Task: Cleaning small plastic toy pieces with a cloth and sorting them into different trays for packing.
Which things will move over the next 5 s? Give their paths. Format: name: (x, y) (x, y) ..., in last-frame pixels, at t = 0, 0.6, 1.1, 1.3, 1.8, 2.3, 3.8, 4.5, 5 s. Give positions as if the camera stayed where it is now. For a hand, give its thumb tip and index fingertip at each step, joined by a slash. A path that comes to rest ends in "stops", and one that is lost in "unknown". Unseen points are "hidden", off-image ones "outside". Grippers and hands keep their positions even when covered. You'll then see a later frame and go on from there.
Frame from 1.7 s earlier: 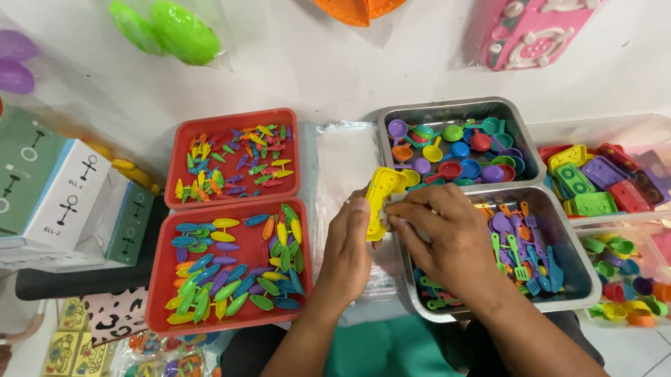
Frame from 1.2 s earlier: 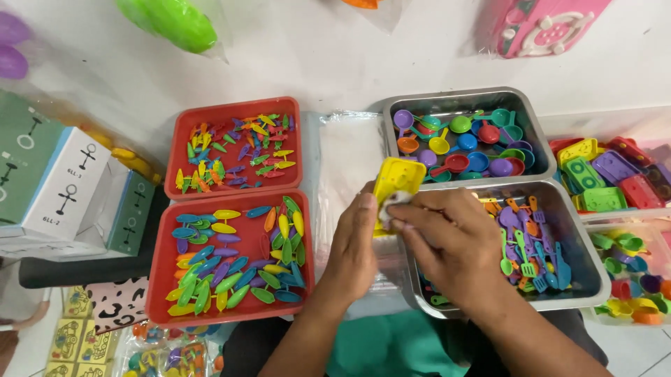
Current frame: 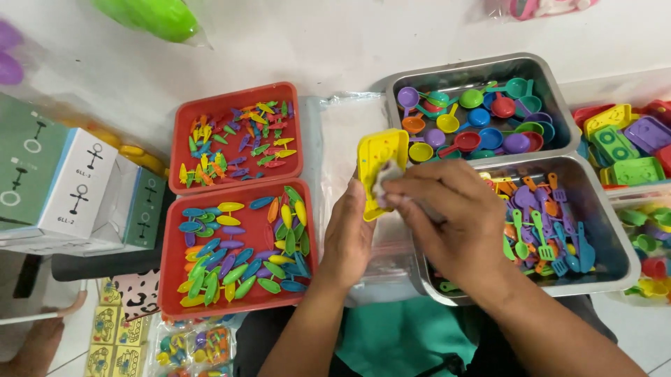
yellow toy stove: (381, 170) (366, 171) (386, 169) (387, 163) (389, 171) (378, 169) (370, 198) (382, 226) (338, 188)
grey cleaning cloth: (386, 182) (391, 189) (386, 205) (390, 197) (397, 187) (387, 193) (411, 184) (395, 193) (363, 206)
left hand: (349, 188)/(388, 167) (335, 192)/(369, 175) (365, 193)/(392, 160) (364, 191)/(376, 157) (368, 186)/(380, 158) (343, 179)/(373, 156) (325, 175)/(377, 156) (371, 191)/(394, 219) (309, 169)/(357, 151)
right hand: (398, 193)/(389, 185) (398, 206)/(390, 193) (394, 211)/(383, 199) (402, 190)/(386, 189) (401, 190)/(397, 188) (392, 201)/(387, 200) (401, 205)/(403, 209) (397, 219)/(380, 185) (394, 261)/(348, 210)

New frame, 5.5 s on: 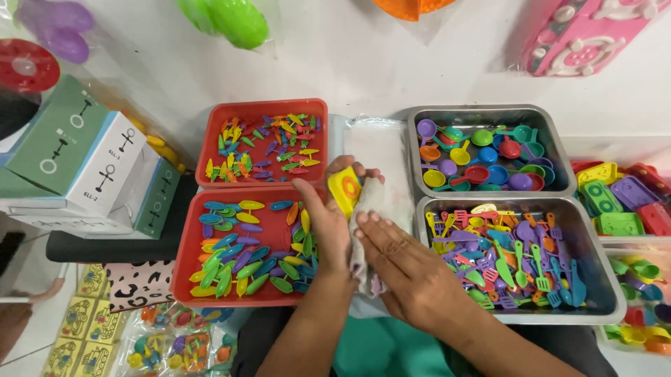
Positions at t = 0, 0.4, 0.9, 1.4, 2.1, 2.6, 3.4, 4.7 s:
yellow toy stove: (345, 193) (349, 192) (353, 192) (386, 172) (379, 175) stops
grey cleaning cloth: (370, 230) (412, 204) (390, 231) (513, 181) (483, 213) (454, 227) (490, 204) (357, 194)
left hand: (291, 185)/(351, 163) (389, 200)/(412, 165) (348, 168)/(348, 146) (403, 164)/(382, 133) (483, 196)/(464, 186) (438, 204)/(437, 205) (334, 315)/(323, 285) (342, 181)/(360, 207)
right hand: (383, 277)/(359, 234) (406, 238)/(396, 195) (407, 274)/(380, 239) (507, 177)/(521, 163) (495, 194)/(496, 186) (460, 216)/(477, 217) (528, 168)/(521, 176) (612, 189)/(627, 168)

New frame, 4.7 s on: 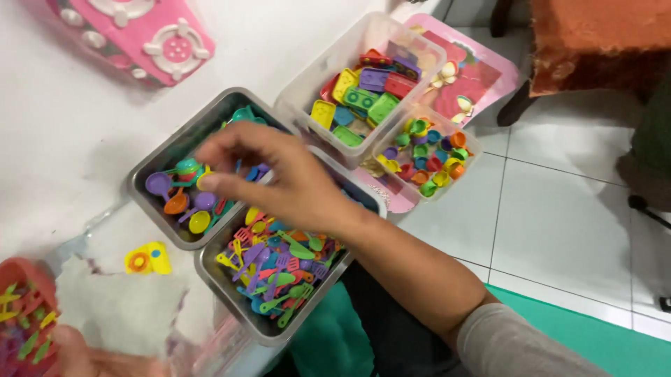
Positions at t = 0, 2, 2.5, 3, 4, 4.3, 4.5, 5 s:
grey cleaning cloth: (117, 311) hidden hidden hidden (109, 302) (100, 294) (102, 299) (70, 316)
purple toy cup: hidden hidden hidden hidden (78, 310) (99, 287) (105, 280) (126, 267)
right hand: (210, 186)/(201, 163) (394, 148)/(398, 139) (404, 170)/(404, 166) (404, 158)/(410, 155) (99, 322)/(54, 303) (119, 298)/(79, 281) (122, 295)/(85, 272) (141, 284)/(113, 253)

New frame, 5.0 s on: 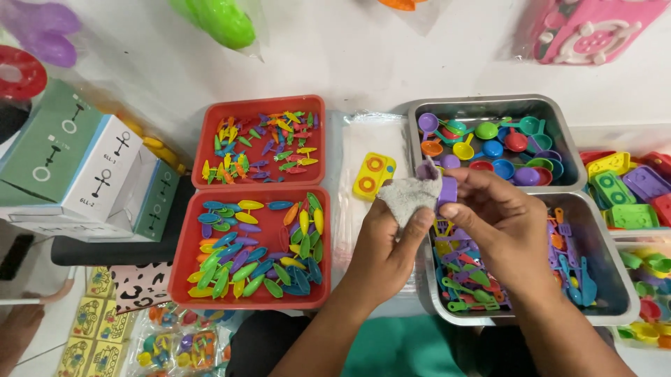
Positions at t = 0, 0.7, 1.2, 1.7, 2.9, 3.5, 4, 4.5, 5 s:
grey cleaning cloth: (412, 196) (419, 199) (415, 199) (409, 193) (393, 188) (404, 183) (400, 182) (400, 187) (407, 186)
purple toy cup: (447, 192) (454, 193) (451, 196) (445, 191) (471, 166) (422, 203) (420, 196) (427, 196) (438, 184)
left hand: (429, 216)/(436, 203) (419, 217)/(441, 197) (413, 214)/(437, 197) (410, 207)/(426, 194) (381, 192)/(404, 192) (396, 198)/(411, 224) (396, 201)/(413, 223) (391, 200)/(404, 226) (389, 202)/(426, 194)
right hand: (446, 213)/(448, 174) (452, 216)/(452, 176) (441, 224)/(452, 178) (435, 217)/(445, 175) (456, 194)/(473, 154) (417, 225)/(428, 183) (415, 223)/(424, 182) (423, 220)/(427, 178) (425, 211)/(440, 170)

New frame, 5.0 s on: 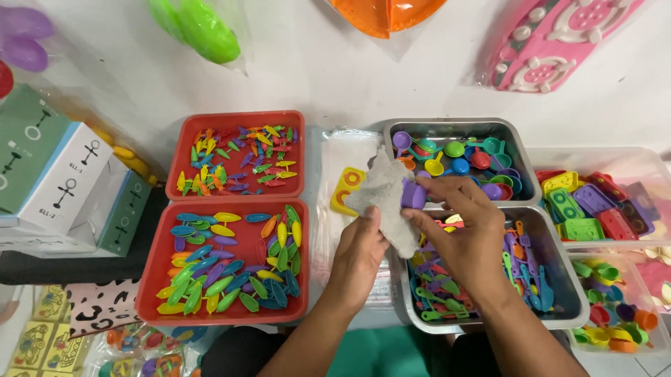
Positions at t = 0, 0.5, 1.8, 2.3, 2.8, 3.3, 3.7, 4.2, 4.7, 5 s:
grey cleaning cloth: (384, 197) (383, 195) (382, 223) (382, 225) (385, 226) (391, 225) (391, 223) (387, 217) (376, 216) (382, 213)
purple toy cup: (413, 195) (419, 192) (401, 231) (395, 234) (396, 235) (404, 237) (411, 227) (406, 221) (401, 215) (405, 210)
left hand: (367, 212)/(402, 204) (365, 209)/(398, 200) (390, 242)/(389, 216) (378, 231)/(388, 213) (393, 245)/(382, 207) (384, 222)/(402, 226) (391, 221)/(400, 239) (396, 236)/(396, 228) (384, 228)/(383, 221) (389, 229)/(386, 221)
right hand: (401, 220)/(414, 181) (414, 214)/(424, 177) (388, 250)/(395, 215) (388, 251)/(387, 216) (397, 268)/(386, 215) (395, 261)/(403, 215) (399, 259)/(405, 208) (408, 245)/(397, 200) (400, 245)/(394, 202) (410, 237)/(398, 193)

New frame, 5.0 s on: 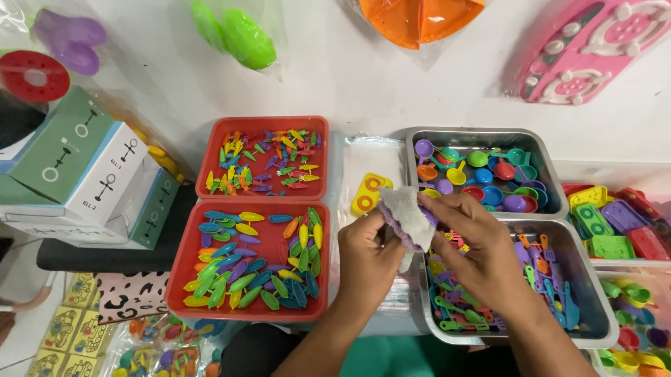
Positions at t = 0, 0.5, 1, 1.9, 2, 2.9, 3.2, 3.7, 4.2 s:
grey cleaning cloth: (407, 219) (409, 221) (414, 223) (421, 231) (420, 227) (417, 221) (409, 214) (410, 210) (424, 241)
purple toy cup: (430, 217) (433, 216) (436, 214) (440, 217) (437, 218) (425, 222) (424, 212) (446, 201) hidden
left hand: (413, 235)/(410, 227) (417, 226)/(411, 213) (418, 239)/(416, 210) (425, 241)/(421, 223) (423, 242)/(419, 235) (414, 224)/(417, 218) (413, 222)/(411, 210) (410, 224)/(414, 208) (418, 243)/(415, 236)
right hand: (434, 243)/(423, 199) (436, 226)/(427, 210) (440, 229)/(442, 209) (443, 223)/(444, 207) (431, 230)/(440, 211) (423, 229)/(424, 214) (427, 231)/(430, 206) (449, 220)/(454, 195) (434, 231)/(440, 226)

